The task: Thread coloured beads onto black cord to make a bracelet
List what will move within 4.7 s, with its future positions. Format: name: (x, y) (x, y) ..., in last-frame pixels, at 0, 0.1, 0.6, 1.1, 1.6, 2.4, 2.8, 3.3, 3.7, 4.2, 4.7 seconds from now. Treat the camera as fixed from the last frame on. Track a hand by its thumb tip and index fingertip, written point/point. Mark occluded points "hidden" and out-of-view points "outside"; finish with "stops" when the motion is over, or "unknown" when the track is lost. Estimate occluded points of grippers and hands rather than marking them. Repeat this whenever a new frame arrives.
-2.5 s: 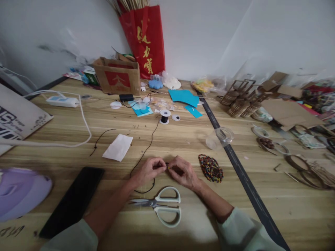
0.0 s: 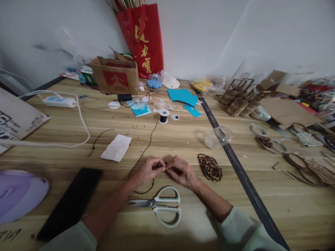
black cord: (136, 165) (136, 165) (136, 164) (136, 164) (136, 164) (136, 164) (136, 164) (136, 165) (136, 165) (136, 164) (144, 151)
left hand: (166, 169)/(164, 170) (166, 169)/(164, 171) (166, 169)/(164, 171) (165, 170)/(165, 171) (165, 170)/(165, 171) (163, 168)/(166, 169) (162, 167)/(166, 170) (165, 170)/(166, 171) (166, 171)/(165, 172) (162, 165)/(166, 166) (155, 165)/(156, 167)

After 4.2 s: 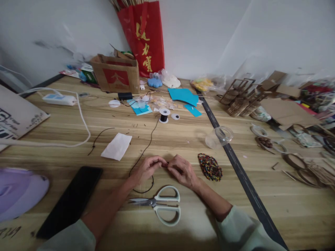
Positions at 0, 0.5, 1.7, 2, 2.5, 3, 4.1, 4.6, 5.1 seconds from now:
white-handled scissors: (158, 202) (158, 202) (158, 202) (158, 202) (158, 202) (158, 202) (173, 206) (185, 201) (185, 201)
black cord: (137, 163) (144, 150) (140, 157) (141, 156) (136, 160) (136, 161) (138, 159) stops
left hand: (162, 164)/(166, 166) (156, 165)/(156, 166) (134, 168)/(137, 172) (148, 171)/(152, 171) (166, 170)/(167, 171) (164, 170)/(164, 172) (163, 164)/(160, 165) stops
right hand: (169, 169)/(167, 170) (168, 168)/(167, 170) (170, 171)/(169, 173) (170, 172)/(168, 173) (170, 170)/(169, 172) (168, 172)/(167, 172) (183, 214)/(172, 197) (201, 165)/(200, 157) (200, 167)/(203, 168)

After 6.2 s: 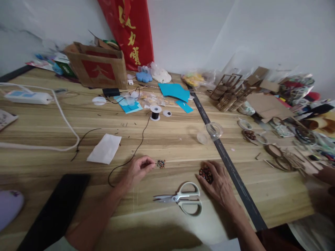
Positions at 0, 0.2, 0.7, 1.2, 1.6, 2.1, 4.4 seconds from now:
bunch of multicoloured bead bracelets: (207, 175) (205, 175) (205, 177) (204, 179) (211, 183) stops
clear plastic jar: (210, 133) (210, 133) (210, 133) (210, 133) (210, 133) (210, 134) (253, 186)
right hand: (199, 176)/(204, 164) (200, 174)/(200, 165) (200, 180)/(202, 163) (200, 180)/(198, 174) (210, 159)/(211, 147) (212, 137)/(213, 139) (240, 192)/(239, 178)

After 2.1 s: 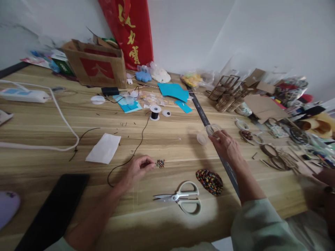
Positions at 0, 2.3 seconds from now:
clear plastic jar: (209, 134) (250, 184)
right hand: (210, 137)/(212, 139) (238, 190)/(236, 177)

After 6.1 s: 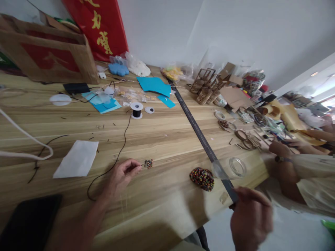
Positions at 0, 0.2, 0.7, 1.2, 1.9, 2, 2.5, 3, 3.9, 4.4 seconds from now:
bunch of multicoloured bead bracelets: (202, 178) (201, 178) (200, 177) (191, 181) (206, 187) (209, 188) (222, 193) (222, 193) hidden hidden
left hand: (142, 167)/(140, 169) (142, 167)/(140, 169) (142, 167)/(141, 169) (141, 167)/(141, 169) (140, 166)/(141, 168) (140, 165)/(141, 168) (141, 165)/(142, 167) (141, 165)/(142, 167) (142, 163)/(142, 164) (146, 164)/(146, 165)

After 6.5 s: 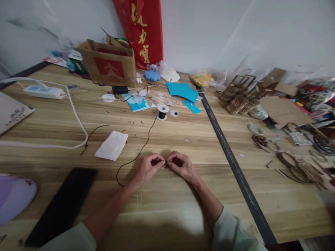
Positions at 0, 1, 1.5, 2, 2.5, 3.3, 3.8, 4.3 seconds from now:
left hand: (164, 162)/(164, 163) (164, 162)/(164, 164) (161, 160)/(160, 161) (159, 157)/(157, 158) stops
right hand: (168, 163)/(168, 163) (167, 163)/(168, 163) (169, 163)/(166, 161) (164, 168)/(163, 170) (162, 170)/(160, 172) (164, 169)/(162, 168) (170, 160)/(166, 160) (168, 164)/(164, 164)

